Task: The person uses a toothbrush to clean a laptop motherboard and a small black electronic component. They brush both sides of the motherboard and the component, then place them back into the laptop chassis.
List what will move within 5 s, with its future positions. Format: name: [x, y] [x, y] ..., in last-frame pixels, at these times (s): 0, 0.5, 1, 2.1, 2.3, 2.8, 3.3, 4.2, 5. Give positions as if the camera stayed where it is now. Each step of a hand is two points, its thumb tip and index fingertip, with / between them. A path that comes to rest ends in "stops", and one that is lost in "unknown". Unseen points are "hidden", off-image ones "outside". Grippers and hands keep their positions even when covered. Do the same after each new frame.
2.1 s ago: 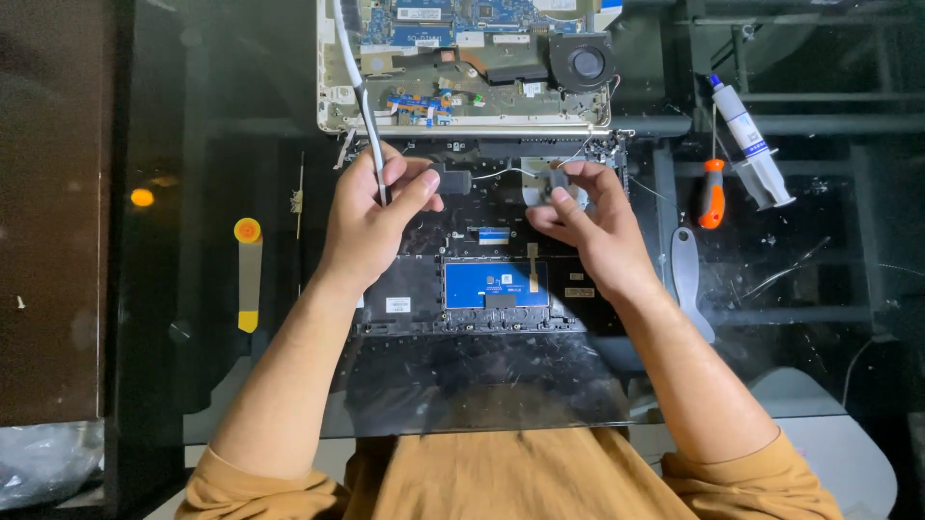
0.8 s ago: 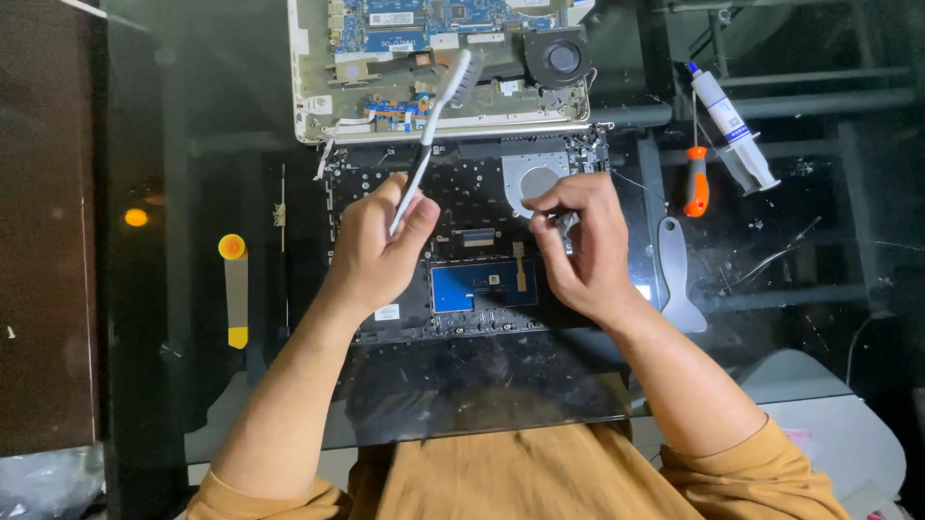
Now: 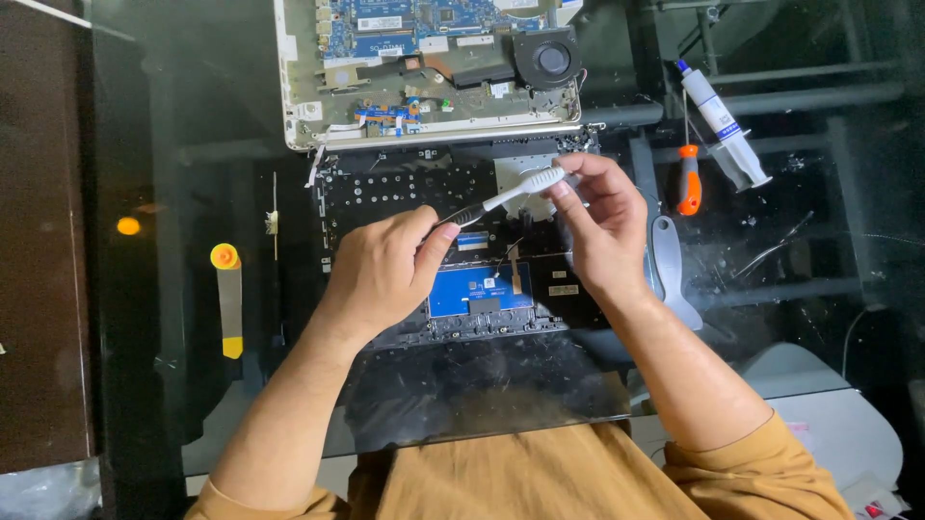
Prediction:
white and black toothbrush: [481, 209] [481, 206] [475, 202] [477, 205] [479, 203] [458, 213] [454, 215] [460, 226] [469, 231]
small black wired speaker assembly: [569, 188] [551, 203] [564, 175] [575, 170] [576, 171] [556, 191] [543, 201] [530, 208] [522, 213]
left hand: [449, 229]/[436, 251] [453, 226]/[443, 248] [446, 223]/[430, 249] [448, 226]/[429, 247] [447, 224]/[427, 245] [425, 227]/[400, 240] [425, 229]/[393, 245] [426, 235]/[394, 250] [433, 239]/[397, 251]
right hand: [551, 184]/[555, 159] [527, 200]/[536, 177] [562, 179]/[569, 159] [568, 178]/[576, 160] [572, 180]/[583, 158] [541, 197]/[587, 157] [537, 211]/[587, 164] [536, 209]/[587, 179] [532, 221]/[572, 196]

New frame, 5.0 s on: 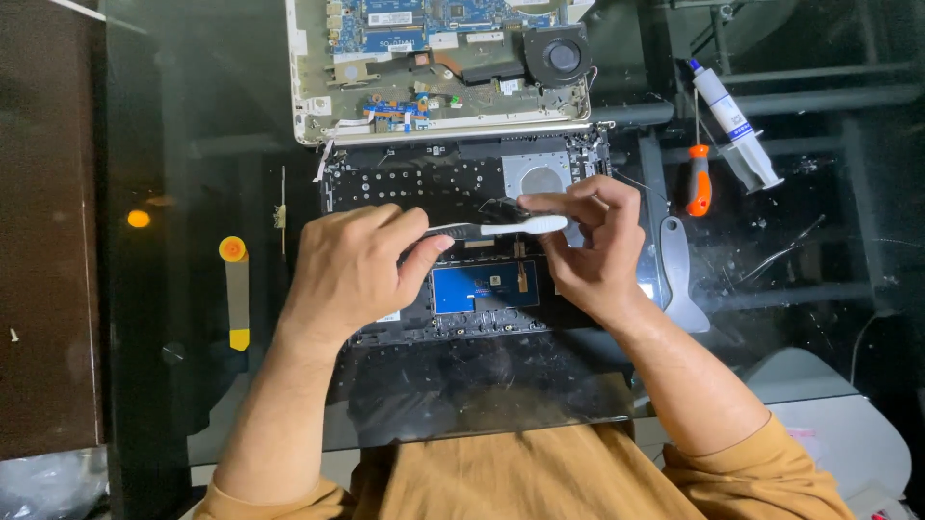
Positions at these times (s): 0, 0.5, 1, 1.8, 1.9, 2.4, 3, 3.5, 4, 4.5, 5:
white and black toothbrush: [478, 230] [427, 207] [453, 233] [447, 221] [454, 224] [457, 201] [479, 238] [463, 232] [429, 198] [444, 201] [473, 222]
small black wired speaker assembly: [532, 214] [540, 205] [548, 223] [551, 212] [556, 215] [544, 208] [552, 236] [558, 233] [554, 204] [560, 195] [544, 199]
left hand: [442, 237]/[407, 249] [392, 219]/[368, 238] [418, 237]/[388, 251] [417, 231]/[382, 248] [427, 234]/[392, 252] [427, 218]/[402, 240] [441, 240]/[409, 252] [430, 239]/[398, 251] [398, 213]/[373, 229] [412, 215]/[387, 232] [440, 226]/[414, 242]
right hand: [541, 221]/[583, 198] [540, 209]/[563, 194] [532, 223]/[538, 210] [546, 218]/[597, 189] [542, 219]/[592, 189] [545, 212]/[574, 191] [516, 232]/[548, 200] [525, 235]/[560, 207] [547, 208]/[549, 184] [569, 185]/[554, 158] [566, 195]/[539, 167]

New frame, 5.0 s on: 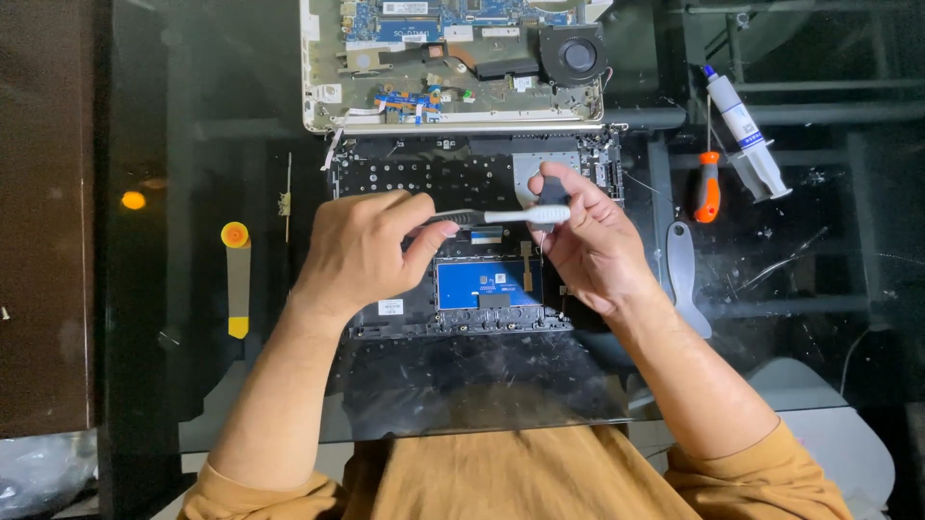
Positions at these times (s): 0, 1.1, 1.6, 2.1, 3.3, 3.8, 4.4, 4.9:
white and black toothbrush: [483, 217] [501, 169] [471, 162] [530, 188] [414, 166] [451, 167] [462, 232] [447, 230]
small black wired speaker assembly: [554, 196] [608, 179] [575, 192] [568, 205] [509, 215] [512, 221] [528, 227] [534, 225]
left hand: [449, 220]/[421, 235] [517, 252]/[493, 242] [515, 241]/[491, 225] [539, 281]/[512, 254] [493, 231]/[454, 231] [498, 243]/[458, 233] [436, 215]/[396, 232] [426, 213]/[388, 234]
right hand: [576, 194]/[549, 164] [637, 181]/[616, 146] [605, 190]/[580, 161] [605, 185]/[585, 156] [547, 225]/[547, 200] [513, 232]/[509, 216] [522, 233]/[508, 224] [532, 235]/[518, 226]

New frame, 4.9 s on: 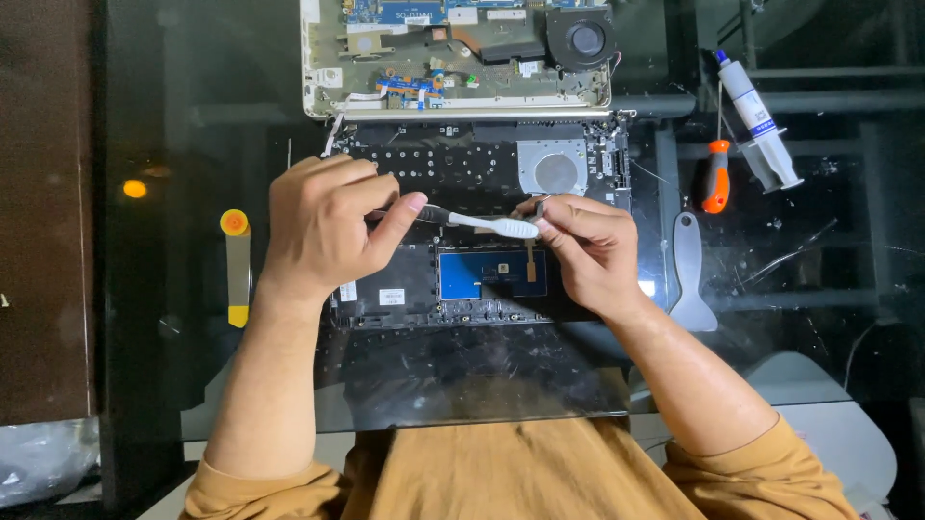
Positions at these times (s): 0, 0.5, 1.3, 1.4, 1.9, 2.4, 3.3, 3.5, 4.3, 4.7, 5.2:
white and black toothbrush: [448, 217] [457, 209] [478, 194] [490, 195] [488, 201] [498, 199] [359, 124] [346, 121] [319, 77] [332, 71] [331, 75]
small black wired speaker assembly: [538, 212] [555, 190] [595, 166] [593, 166] [591, 164] [571, 172] [488, 14] outside outside outside outside
left hand: [427, 199]/[388, 221] [429, 193]/[388, 215] [452, 191]/[424, 221] [458, 191]/[433, 219] [457, 199]/[423, 215] [475, 202]/[434, 215] [319, 143]/[318, 180] [306, 139]/[304, 173] [284, 105]/[291, 138] [294, 96]/[295, 141] [294, 99]/[295, 148]
right hand: [535, 222]/[521, 213] [548, 201]/[545, 179] [601, 175]/[610, 158] [599, 175]/[605, 162] [611, 167]/[614, 142] [599, 181]/[604, 160] outside/[504, 2] outside outside outside outside

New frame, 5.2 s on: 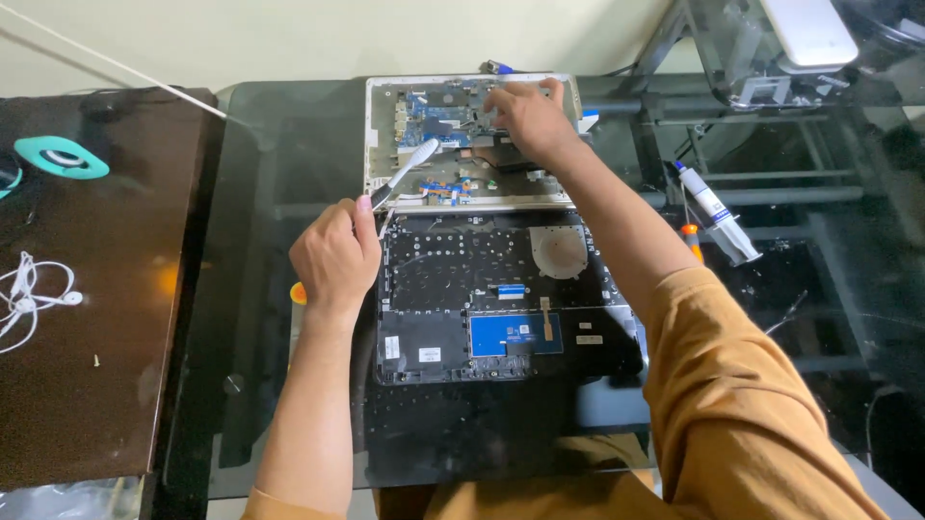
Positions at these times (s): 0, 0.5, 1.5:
left hand: [363, 201]/[357, 237] [367, 204]/[362, 233] [378, 206]/[375, 227]
right hand: [496, 118]/[493, 115] [499, 127]/[496, 115] [510, 175]/[505, 164]

